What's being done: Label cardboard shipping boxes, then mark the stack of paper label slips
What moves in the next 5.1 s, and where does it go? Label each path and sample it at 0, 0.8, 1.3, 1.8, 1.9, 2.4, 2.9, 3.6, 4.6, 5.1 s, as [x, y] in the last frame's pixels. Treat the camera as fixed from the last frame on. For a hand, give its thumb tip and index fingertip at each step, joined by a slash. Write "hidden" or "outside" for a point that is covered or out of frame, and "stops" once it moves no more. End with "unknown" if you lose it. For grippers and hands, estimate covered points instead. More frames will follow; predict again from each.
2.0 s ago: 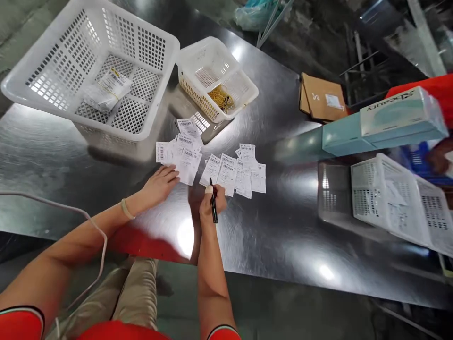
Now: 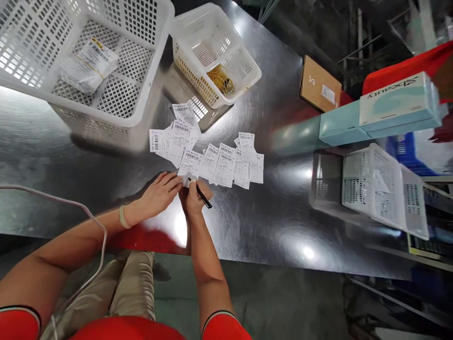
black pen: [202, 195] [204, 195] [204, 196] [207, 198] [206, 197] [205, 190] [211, 194] [204, 193] stops
white paper label slip: [189, 166] [189, 166] [189, 166] [189, 166] [189, 166] [203, 165] [209, 165] stops
white paper label slip: hidden hidden hidden hidden hidden [181, 144] [181, 152] [191, 165] stops
left hand: [173, 191]/[182, 187] [173, 190]/[182, 187] [172, 190]/[182, 187] [173, 190]/[182, 186] [173, 190]/[182, 185] [165, 160]/[175, 153] [167, 167]/[176, 159] [170, 188]/[181, 182] stops
right hand: [195, 178]/[192, 193] [199, 179]/[195, 194] [197, 179]/[194, 194] [198, 180]/[194, 195] [199, 180]/[195, 196] [202, 176]/[200, 175] [215, 184]/[202, 183] [195, 178]/[193, 189] stops

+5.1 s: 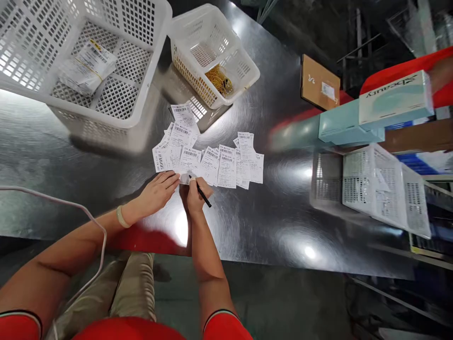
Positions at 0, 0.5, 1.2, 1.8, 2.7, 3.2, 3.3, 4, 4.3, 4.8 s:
black pen: [201, 192] [201, 192] [204, 192] [204, 193] [192, 197] [208, 191] [212, 196] [200, 197] stops
white paper label slip: [189, 165] [189, 165] [189, 165] [189, 165] [190, 167] [209, 166] stops
white paper label slip: hidden hidden hidden hidden [176, 149] [178, 174] [175, 174] [181, 168] stops
left hand: [171, 188]/[181, 183] [172, 188]/[180, 182] [171, 188]/[180, 183] [172, 188]/[180, 183] [168, 180]/[180, 171] [169, 174]/[170, 178] [163, 170]/[169, 172] [171, 189]/[179, 185] stops
right hand: [195, 177]/[194, 191] [193, 176]/[194, 192] [197, 178]/[196, 191] [197, 179]/[197, 193] [187, 183]/[185, 179] [207, 178]/[206, 177] [208, 180]/[205, 182] [192, 179]/[189, 193] [189, 177]/[188, 192] [188, 179]/[186, 193]

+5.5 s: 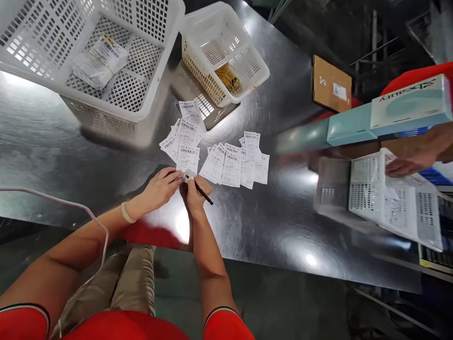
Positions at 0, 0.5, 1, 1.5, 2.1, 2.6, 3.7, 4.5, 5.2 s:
white paper label slip: [187, 162] [187, 162] [187, 162] [187, 162] [187, 162] [205, 161] [213, 164] stops
white paper label slip: hidden hidden hidden hidden hidden [186, 151] [191, 160] stops
left hand: [176, 184]/[182, 180] [174, 184]/[182, 180] [174, 184]/[183, 180] [175, 184]/[182, 180] [174, 185]/[182, 180] [170, 156]/[180, 150] [179, 189]/[185, 181] stops
right hand: [193, 176]/[191, 190] [194, 175]/[193, 190] [198, 174]/[195, 189] [196, 175]/[194, 190] [199, 177]/[196, 191] [200, 173]/[198, 171] unknown

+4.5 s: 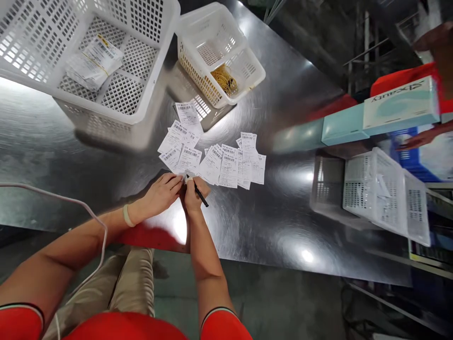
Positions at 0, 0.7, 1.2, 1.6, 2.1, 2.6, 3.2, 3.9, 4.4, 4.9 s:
white paper label slip: [188, 162] [188, 162] [188, 162] [188, 162] [188, 162] [188, 162] [190, 163] [213, 165] stops
white paper label slip: [171, 156] [171, 156] [171, 156] [171, 156] [171, 156] [171, 156] [172, 156] [182, 165] [185, 164] [185, 163]
left hand: [176, 190]/[183, 183] [176, 190]/[182, 184] [176, 190]/[182, 183] [176, 191]/[182, 185] [176, 191]/[182, 185] [176, 190]/[182, 185] [169, 175]/[176, 167] [173, 180]/[178, 178] [175, 185]/[180, 184] [175, 185]/[180, 184]
right hand: [192, 178]/[189, 190] [193, 178]/[191, 190] [193, 178]/[190, 191] [196, 178]/[193, 191] [196, 178]/[192, 191] [196, 180]/[193, 192] [185, 179]/[184, 179] [197, 177]/[192, 184] [191, 176]/[189, 189] [190, 175]/[189, 190]

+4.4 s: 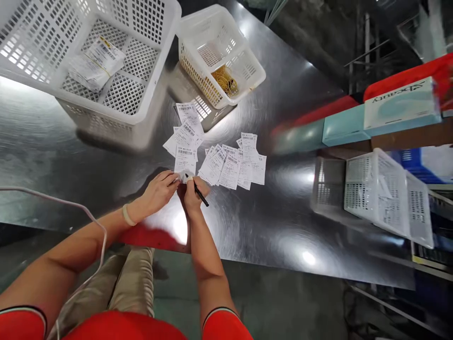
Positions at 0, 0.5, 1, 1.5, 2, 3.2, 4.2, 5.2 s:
white paper label slip: [185, 163] [186, 163] [186, 163] [186, 163] [186, 163] [186, 163] [202, 161] [202, 160]
white paper label slip: hidden hidden hidden hidden hidden [187, 138] [182, 148] [184, 164]
left hand: [176, 185]/[181, 184] [175, 185]/[180, 183] [175, 184]/[180, 183] [174, 185]/[181, 184] [175, 185]/[180, 184] [175, 185]/[180, 183] [165, 164]/[173, 162] [173, 190]/[180, 184]
right hand: [191, 176]/[190, 189] [191, 175]/[190, 190] [190, 177]/[190, 190] [193, 175]/[191, 190] [193, 176]/[191, 191] [196, 178]/[193, 191] [200, 175]/[199, 173] [198, 179]/[193, 189]

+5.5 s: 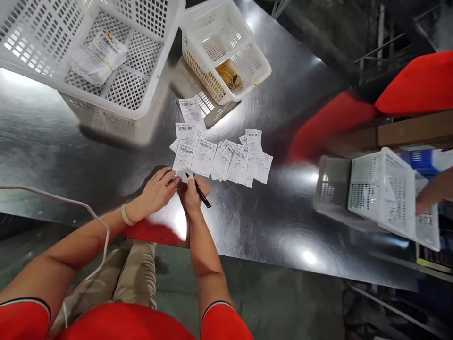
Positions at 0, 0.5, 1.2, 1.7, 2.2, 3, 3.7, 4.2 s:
black pen: [200, 192] [196, 189] [195, 189] [195, 189] [195, 190] [200, 194] [205, 186] [190, 186]
white paper label slip: [204, 157] [204, 157] [204, 157] [204, 157] [204, 157] [204, 157] [216, 155] [212, 156]
white paper label slip: [183, 161] [181, 161] [181, 161] [181, 161] [181, 161] [181, 161] [194, 168] [196, 164]
white paper label slip: [186, 134] [186, 134] [186, 134] [186, 134] [186, 134] [186, 134] [181, 149] [176, 158]
left hand: [173, 186]/[179, 180] [172, 186]/[180, 181] [172, 186]/[178, 180] [172, 186]/[179, 180] [172, 186]/[179, 180] [173, 186]/[180, 181] [168, 171]/[177, 169] [162, 182]/[171, 179]

